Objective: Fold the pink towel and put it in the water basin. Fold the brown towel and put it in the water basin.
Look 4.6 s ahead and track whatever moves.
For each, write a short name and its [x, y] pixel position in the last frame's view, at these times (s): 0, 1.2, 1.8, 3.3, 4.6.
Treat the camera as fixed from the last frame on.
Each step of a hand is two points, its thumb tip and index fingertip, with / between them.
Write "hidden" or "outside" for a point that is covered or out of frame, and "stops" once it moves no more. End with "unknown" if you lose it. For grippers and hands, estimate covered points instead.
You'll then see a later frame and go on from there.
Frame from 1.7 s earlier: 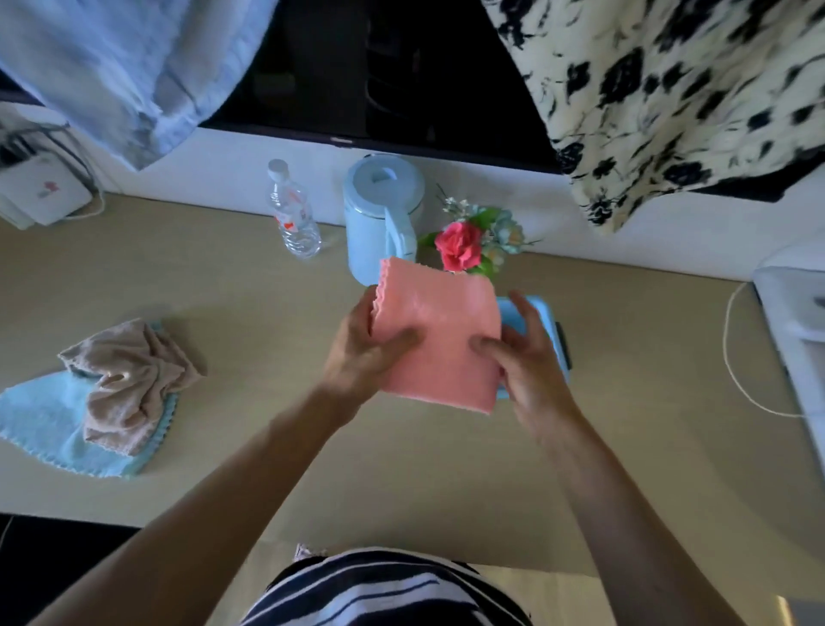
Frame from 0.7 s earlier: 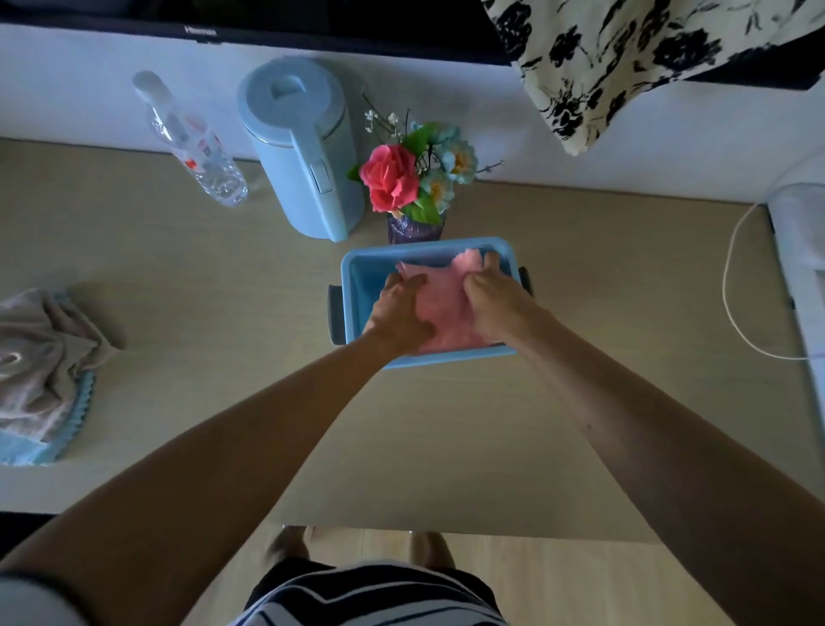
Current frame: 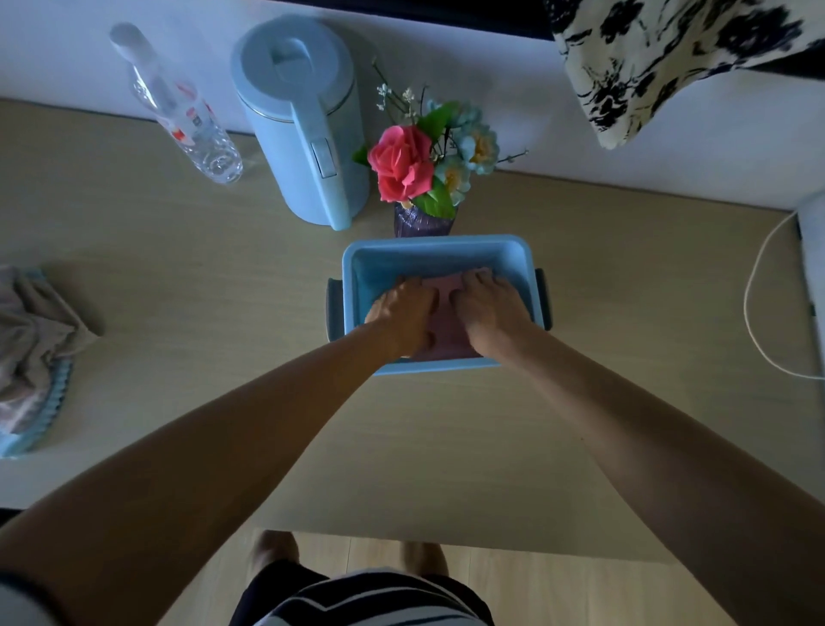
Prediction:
brown towel: [32, 342] [32, 342] [10, 322] [21, 352] [91, 268]
left hand: [429, 339]/[428, 304] [15, 390]/[28, 370] outside outside outside
right hand: [475, 310]/[462, 295] [103, 370]/[127, 292] [63, 393]/[76, 316] outside [169, 227]/[116, 243]

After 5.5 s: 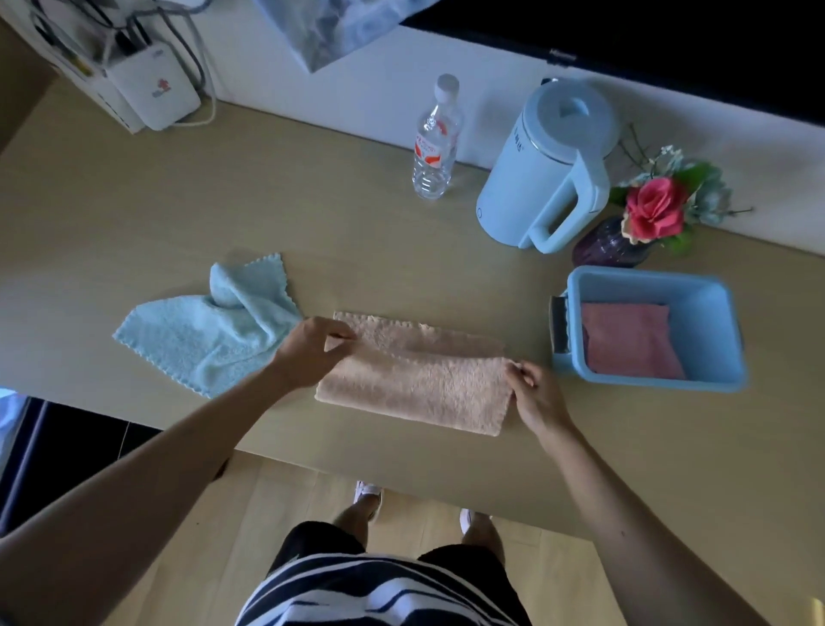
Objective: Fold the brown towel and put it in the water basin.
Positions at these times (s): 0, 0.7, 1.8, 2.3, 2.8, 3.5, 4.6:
brown towel: [415, 374] [415, 367] [410, 376] [409, 365] [414, 396] [409, 382] [416, 390]
left hand: [352, 345]/[356, 341] [352, 332]/[362, 309] [392, 383]/[396, 326] [387, 487]/[406, 419] [399, 404]/[382, 424] [380, 373]/[366, 344] [414, 375]/[400, 367]
right hand: [504, 363]/[510, 388] [498, 350]/[507, 347] [431, 455]/[433, 422] [437, 437]/[439, 434] [437, 412]/[441, 401] [447, 349]/[453, 347] [448, 406]/[484, 368]

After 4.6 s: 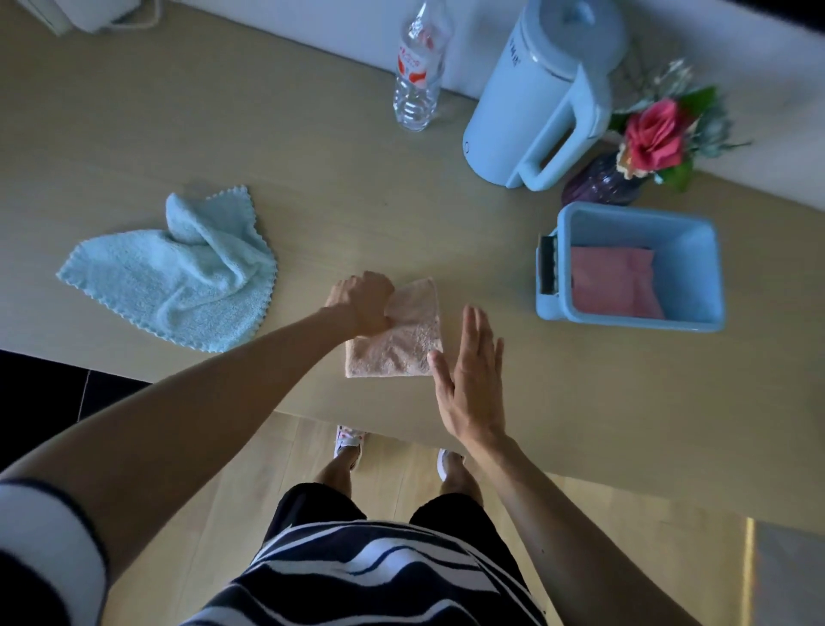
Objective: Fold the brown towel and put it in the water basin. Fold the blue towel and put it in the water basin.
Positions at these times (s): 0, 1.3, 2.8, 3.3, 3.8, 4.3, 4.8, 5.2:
brown towel: [400, 333] [690, 261] [627, 279] stops
light blue towel: [183, 274] [183, 274] [183, 274] [183, 274] [183, 274] [278, 348] [360, 324] [369, 251]
left hand: [397, 318]/[382, 309] [652, 270]/[656, 238] [650, 279]/[640, 221] [370, 293]/[345, 265] [267, 341]/[248, 322] [276, 245]/[283, 221] [374, 218]/[380, 224] [333, 149]/[345, 121]
right hand: [434, 346]/[471, 308] [717, 280]/[710, 250] [654, 257]/[682, 219] [472, 275]/[506, 215] [371, 314]/[411, 234] [303, 292]/[310, 184] [446, 289]/[427, 294] [465, 269]/[457, 276]

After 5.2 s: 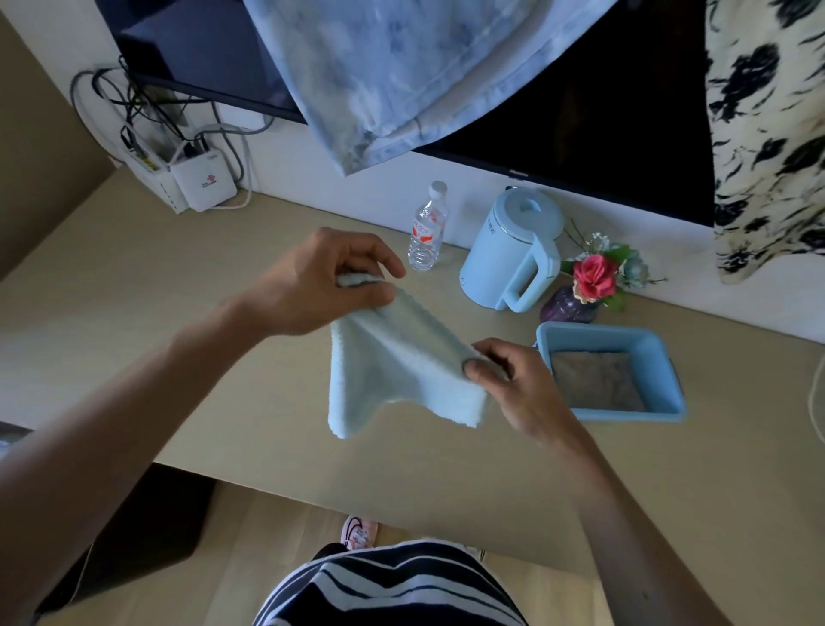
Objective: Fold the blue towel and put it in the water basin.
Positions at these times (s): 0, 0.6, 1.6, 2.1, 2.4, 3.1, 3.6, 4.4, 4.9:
light blue towel: [397, 355] [429, 318] [406, 401] [409, 400] [410, 395] [420, 394] [420, 387] [420, 427] [421, 424]
left hand: [390, 293]/[398, 280] [343, 252]/[343, 250] [345, 365]/[345, 366] [353, 342]/[359, 330] [393, 401]/[399, 372] [401, 375]/[428, 350] [369, 484]/[396, 428] [392, 427]/[390, 405] [400, 429]/[416, 398]
right hand: [466, 365]/[462, 369] [527, 298]/[530, 305] [473, 407]/[472, 407] [482, 376]/[484, 366] [415, 403]/[419, 376] [414, 457]/[438, 420] [422, 444]/[422, 443] [448, 411]/[459, 426] [438, 406]/[464, 382]

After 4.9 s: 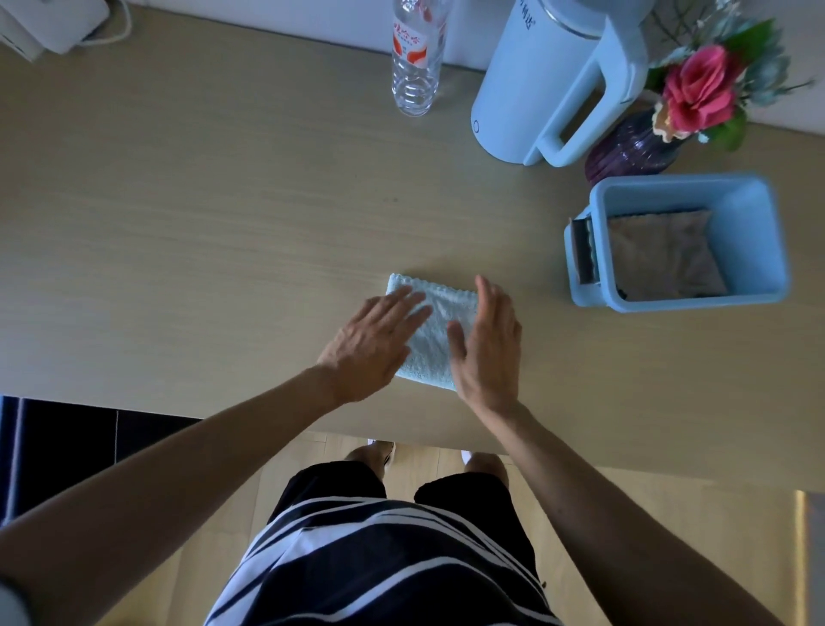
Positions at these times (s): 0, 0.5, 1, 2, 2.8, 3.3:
light blue towel: [434, 330] [432, 330] [435, 343] [756, 230] [685, 248] [661, 254]
left hand: [408, 344]/[425, 304] [416, 341]/[413, 288] [434, 323]/[430, 301] [716, 219]/[710, 152] [663, 272]/[659, 222] [662, 293]/[645, 235]
right hand: [454, 314]/[487, 278] [426, 353]/[455, 311] [465, 340]/[503, 304] [789, 247]/[786, 204] [731, 258]/[724, 227] [690, 255]/[671, 228]

